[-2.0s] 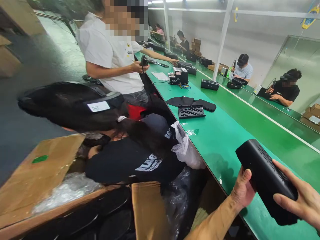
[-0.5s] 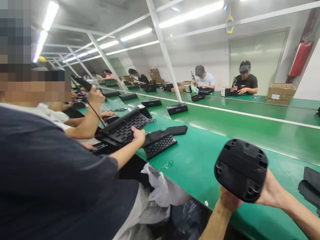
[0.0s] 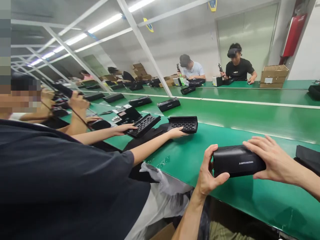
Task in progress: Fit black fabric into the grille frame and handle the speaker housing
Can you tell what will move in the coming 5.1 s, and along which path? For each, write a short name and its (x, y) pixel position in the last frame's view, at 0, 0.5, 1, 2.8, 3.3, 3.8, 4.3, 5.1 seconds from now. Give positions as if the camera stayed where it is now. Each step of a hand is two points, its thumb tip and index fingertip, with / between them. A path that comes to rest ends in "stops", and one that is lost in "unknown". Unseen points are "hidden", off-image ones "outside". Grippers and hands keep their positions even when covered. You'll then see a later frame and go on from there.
black speaker housing: (239, 161) (243, 163) (247, 169) hidden hidden hidden (289, 113) (289, 113)
black slotted grille frame: (153, 144) (153, 144) (153, 144) (153, 144) (153, 146) (200, 153) (228, 141) (252, 164)
black slotted grille frame: hidden hidden hidden hidden hidden (202, 156) (219, 157) (212, 142)
left hand: (228, 176)/(218, 148) (224, 164)/(219, 146) (227, 153)/(230, 154) (171, 163)/(169, 159) (156, 154)/(153, 153) (198, 166)/(200, 165) (209, 166)/(214, 166) (282, 173)/(282, 175)
right hand: (256, 172)/(246, 144) (265, 168)/(261, 149) (267, 161)/(262, 153) unknown

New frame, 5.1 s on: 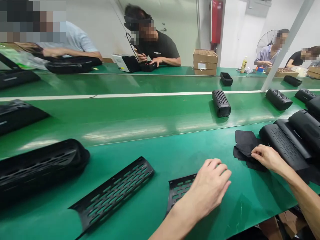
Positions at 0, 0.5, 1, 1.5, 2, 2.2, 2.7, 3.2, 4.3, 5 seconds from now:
black slotted grille frame: (181, 190) (181, 190) (181, 190) (181, 190) (181, 190) (181, 190) (181, 190) (181, 190) (199, 197) (198, 199)
black fabric piece: (247, 145) (247, 145) (247, 145) (247, 145) (247, 145) (246, 142) (248, 133) hidden (199, 199) (199, 201)
left hand: (229, 179)/(230, 180) (237, 169)/(238, 162) (232, 163)/(238, 158) (236, 171)/(239, 161) (236, 171)/(238, 163) (237, 169)/(242, 155) (240, 168)/(240, 155) (239, 160)/(237, 154) (185, 193)/(186, 187) (177, 192)/(173, 193)
right hand: (252, 152)/(252, 156) (241, 150)/(241, 149) (239, 138)/(241, 134) (240, 151)/(243, 150) (240, 150)/(242, 150) (240, 150)/(242, 149) (250, 117)/(253, 115) unknown

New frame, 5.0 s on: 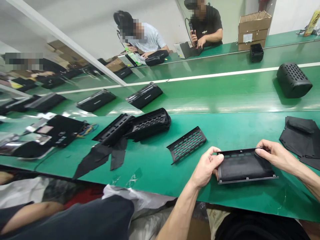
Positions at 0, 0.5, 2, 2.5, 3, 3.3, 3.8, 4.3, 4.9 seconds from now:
black slotted grille frame: (245, 166) (246, 166) (245, 166) (246, 167) (244, 167) (243, 166) (238, 169) stops
black fabric piece: (245, 168) (246, 168) (245, 168) (246, 169) (245, 170) (243, 168) (239, 171) stops
left hand: (225, 155)/(220, 155) (226, 157)/(221, 157) (223, 164)/(223, 157) (223, 166)/(223, 157) (223, 167)/(223, 157) (218, 162)/(221, 156) (216, 167)/(219, 159) stops
right hand: (256, 150)/(259, 155) (256, 152)/(256, 152) (259, 150)/(257, 152) (260, 152)/(256, 151) (260, 154)/(256, 152) (261, 151)/(255, 151) (258, 156)/(252, 153) (257, 156)/(252, 153) (257, 158)/(253, 154)

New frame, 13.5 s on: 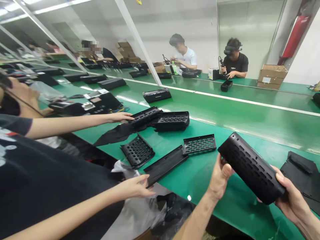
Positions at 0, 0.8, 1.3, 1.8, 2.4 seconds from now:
black slotted grille frame: (250, 168) (247, 171) (247, 180) (248, 189) (247, 178)
black speaker housing: (251, 167) (245, 170) (252, 171) (248, 177) (247, 171)
left hand: (229, 164)/(229, 147) (237, 174)/(233, 154) (242, 196)/(246, 157) (233, 185)/(224, 146) (228, 165)/(223, 149)
right hand: (273, 173)/(265, 167) (266, 177)/(249, 178) (270, 188)/(270, 150) (267, 185)/(267, 161) (267, 169)/(262, 162)

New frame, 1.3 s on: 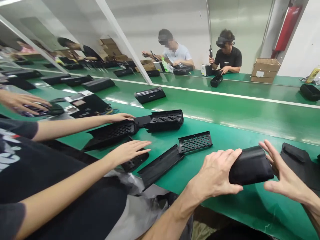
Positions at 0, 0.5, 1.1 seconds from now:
black slotted grille frame: (244, 175) (245, 184) (244, 174)
black speaker housing: (249, 166) (245, 172) (244, 167)
left hand: (239, 192)/(241, 153) (229, 181)/(220, 144) (224, 163)/(219, 147)
right hand: (266, 182)/(265, 144) (263, 178)/(263, 155) (262, 163)/(258, 156)

